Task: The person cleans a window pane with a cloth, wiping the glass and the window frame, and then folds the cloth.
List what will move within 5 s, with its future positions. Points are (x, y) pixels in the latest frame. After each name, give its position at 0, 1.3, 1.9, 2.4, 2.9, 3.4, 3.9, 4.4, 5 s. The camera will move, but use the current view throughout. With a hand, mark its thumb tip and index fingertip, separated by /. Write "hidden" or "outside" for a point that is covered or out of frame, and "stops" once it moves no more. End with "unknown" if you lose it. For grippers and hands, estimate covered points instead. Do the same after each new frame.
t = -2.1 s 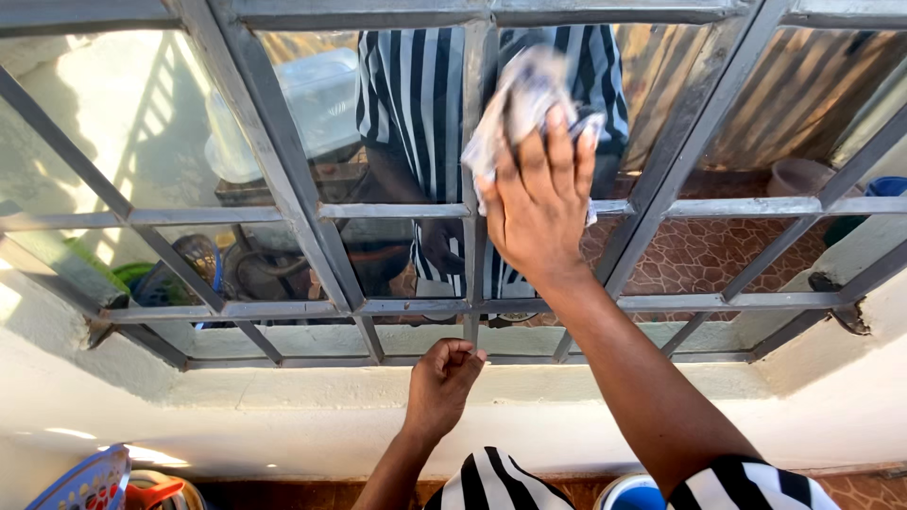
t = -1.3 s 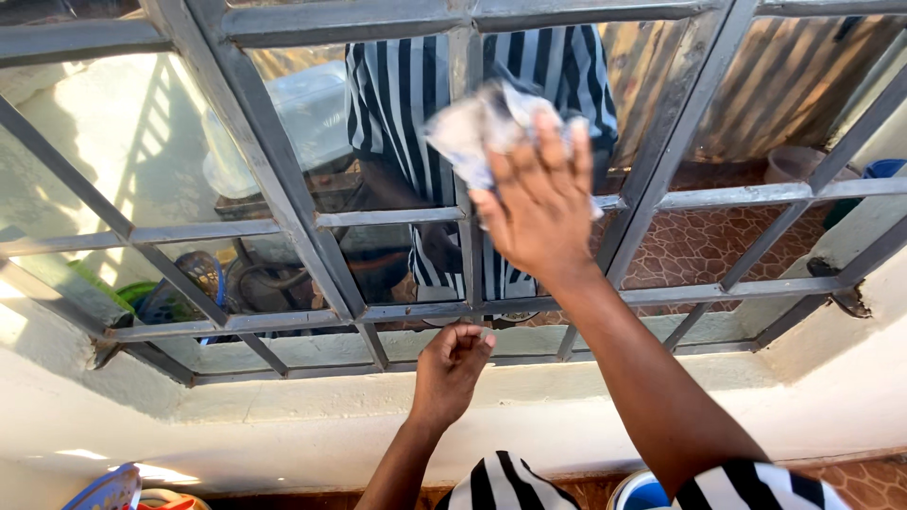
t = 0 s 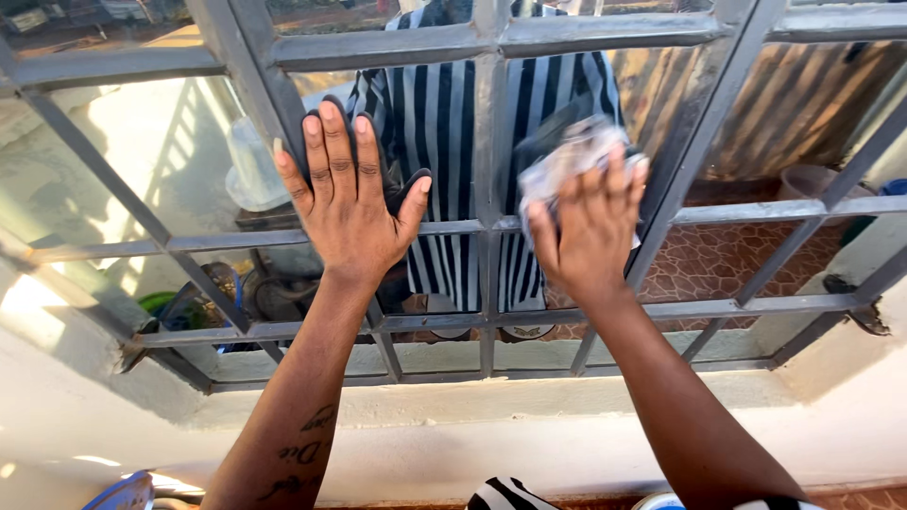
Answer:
white patterned cloth: (574, 167) (658, 28) (698, 117) (716, 121) (716, 141) (714, 122) (764, 106) (893, 93) outside
left hand: (422, 177)/(359, 116) (416, 180)/(357, 118) (415, 183)/(358, 116) (415, 183)/(360, 114) (415, 181)/(358, 116) (415, 174)/(355, 108) (584, 242)/(556, 174) (588, 234)/(564, 176) (575, 239)/(554, 184)
right hand: (536, 204)/(567, 168) (592, 77)/(608, 59) (644, 139)/(657, 141) (671, 142)/(686, 110) (673, 161)/(688, 140) (666, 149)/(675, 135) (724, 141)/(729, 119) (819, 129)/(841, 96) (905, 98)/outside

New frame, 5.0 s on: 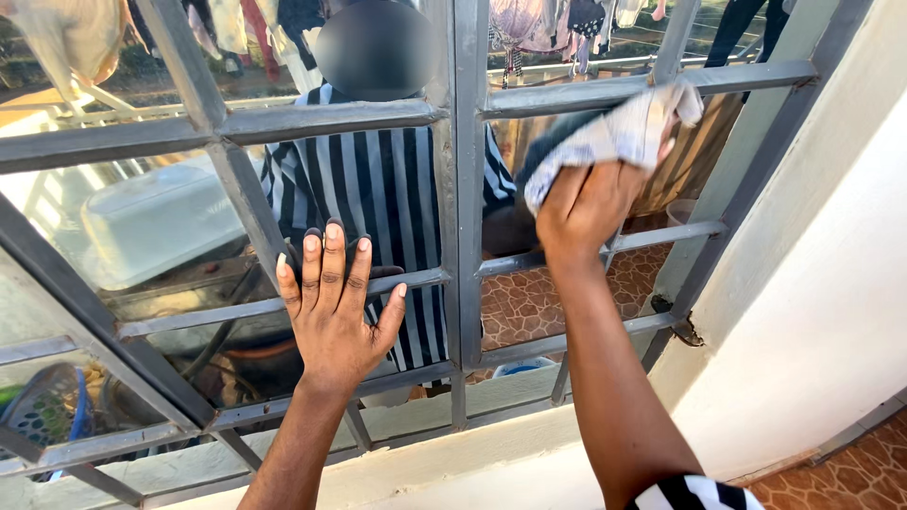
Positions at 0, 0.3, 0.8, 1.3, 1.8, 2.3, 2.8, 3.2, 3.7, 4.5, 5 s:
white patterned cloth: (616, 137) (545, 101) (576, 88) (496, 18) outside outside outside outside (462, 41) (564, 25) (624, 51)
left hand: (397, 288)/(364, 242) (386, 300)/(352, 252) (386, 362)/(370, 336) (413, 388)/(399, 361) (450, 375)/(433, 346) (457, 361)/(440, 344) (348, 168)/(282, 68) (320, 122)/(271, 13) (314, 118)/(260, 7) (307, 123)/(256, 11) (314, 115)/(259, 12)
right hand: (583, 151)/(610, 112) (521, 139)/(536, 85) (572, 104)/(578, 86) (472, 67)/(506, 7) (451, 26)/outside outside outside (453, 27)/outside (423, 89)/outside (509, 54)/outside (592, 74)/(625, 27)

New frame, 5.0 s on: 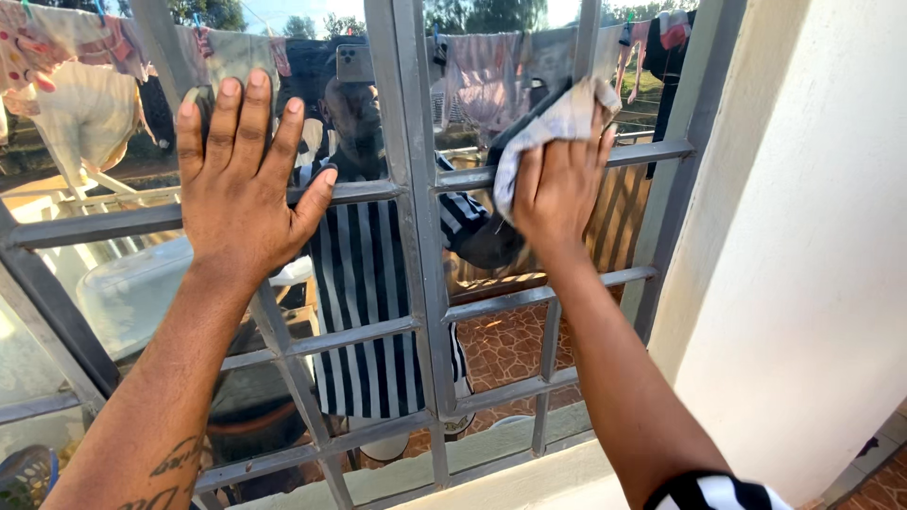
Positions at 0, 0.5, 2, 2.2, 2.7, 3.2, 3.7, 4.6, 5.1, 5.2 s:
white patterned cloth: (556, 127) (581, 75) (684, 58) (643, 120) (677, 118) (625, 120) (528, 114) (519, 89) (425, 89) (427, 53)
right hand: (534, 142)/(555, 113) (576, 75)/(586, 55) (646, 63)/(681, 18) (620, 113)/(662, 84) (649, 115)/(678, 89) (608, 133)/(630, 103) (501, 137)/(521, 87) (479, 114)/(514, 62) (380, 126)/(392, 64) (374, 72)/(384, 7)

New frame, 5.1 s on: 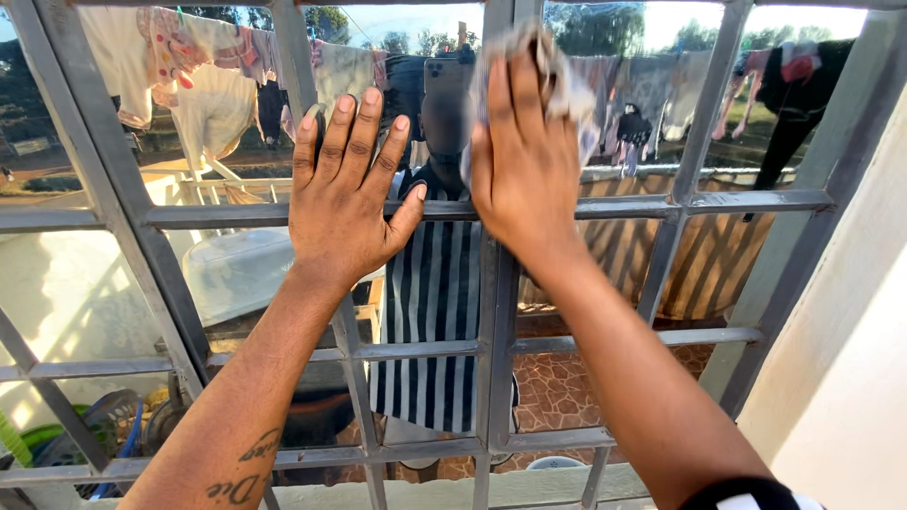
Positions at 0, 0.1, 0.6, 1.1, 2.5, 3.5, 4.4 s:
white patterned cloth: (536, 92) (545, 55) (540, 75) (477, 99) (409, 131) (397, 120) (448, 282)
left hand: (419, 183)/(404, 115) (420, 185)/(406, 117) (419, 181)/(405, 115) (403, 185)/(388, 119) (454, 148)/(428, 88) (446, 127)/(402, 71) (479, 314)/(468, 262)
right hand: (484, 128)/(505, 65) (487, 73)/(507, 7) (501, 107)/(510, 41) (438, 143)/(444, 81) (520, 125)/(550, 70) (466, 182)/(501, 119) (504, 247)/(518, 202)

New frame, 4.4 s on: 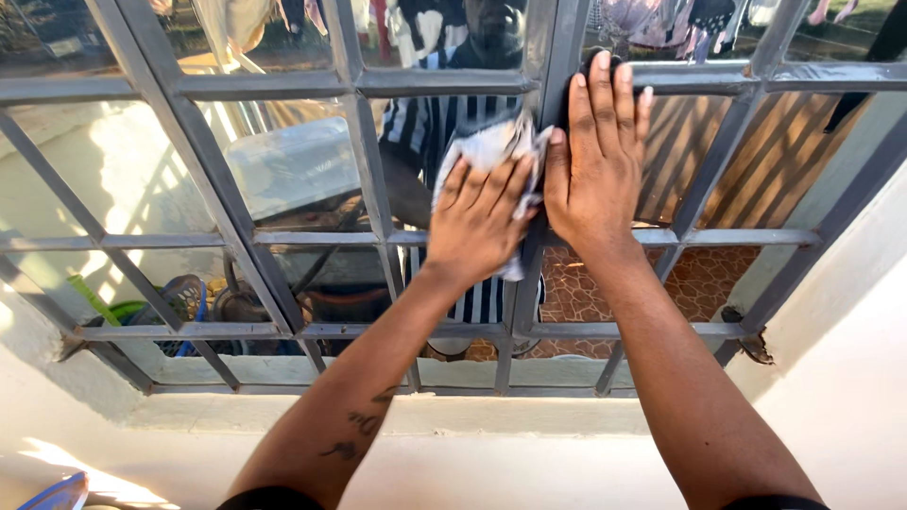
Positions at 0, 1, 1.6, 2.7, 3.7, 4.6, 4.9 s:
white patterned cloth: (493, 173) (433, 270) (478, 308) (445, 216) (483, 163) (477, 173) (551, 169)
left hand: (524, 208)/(516, 151) (472, 285)/(453, 262) (499, 334)/(502, 306) (476, 223)/(452, 192) (505, 208)/(507, 151) (505, 209)/(492, 168) (571, 225)/(583, 173)
right hand: (559, 132)/(581, 77) (554, 287)/(575, 241) (550, 285)/(579, 238) (546, 289)/(584, 242) (545, 294)/(580, 245) stops

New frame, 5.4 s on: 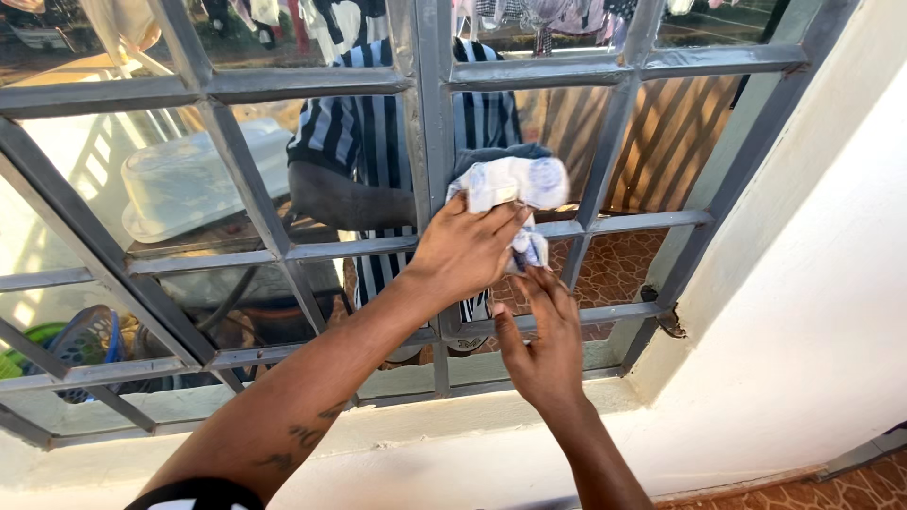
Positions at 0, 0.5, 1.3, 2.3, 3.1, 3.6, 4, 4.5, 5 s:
white patterned cloth: (510, 195) (533, 167) (573, 200) (551, 164) (450, 213) (480, 198) (490, 209) (625, 164) (620, 167)
left hand: (513, 238)/(529, 185) (525, 216)/(559, 175) (548, 253)/(586, 204) (497, 271)/(475, 212) (458, 324)/(445, 311) (457, 339)/(447, 326) (466, 347)/(458, 333) (482, 366)/(471, 347) (489, 371)/(477, 348)
right hand: (499, 308)/(519, 280) (517, 311)/(535, 285) (525, 321)/(538, 298) (517, 198)/(558, 159) (448, 237)/(454, 208) (454, 235)/(470, 194) (462, 232)/(491, 190) (577, 175)/(618, 145) (578, 189)/(619, 148)

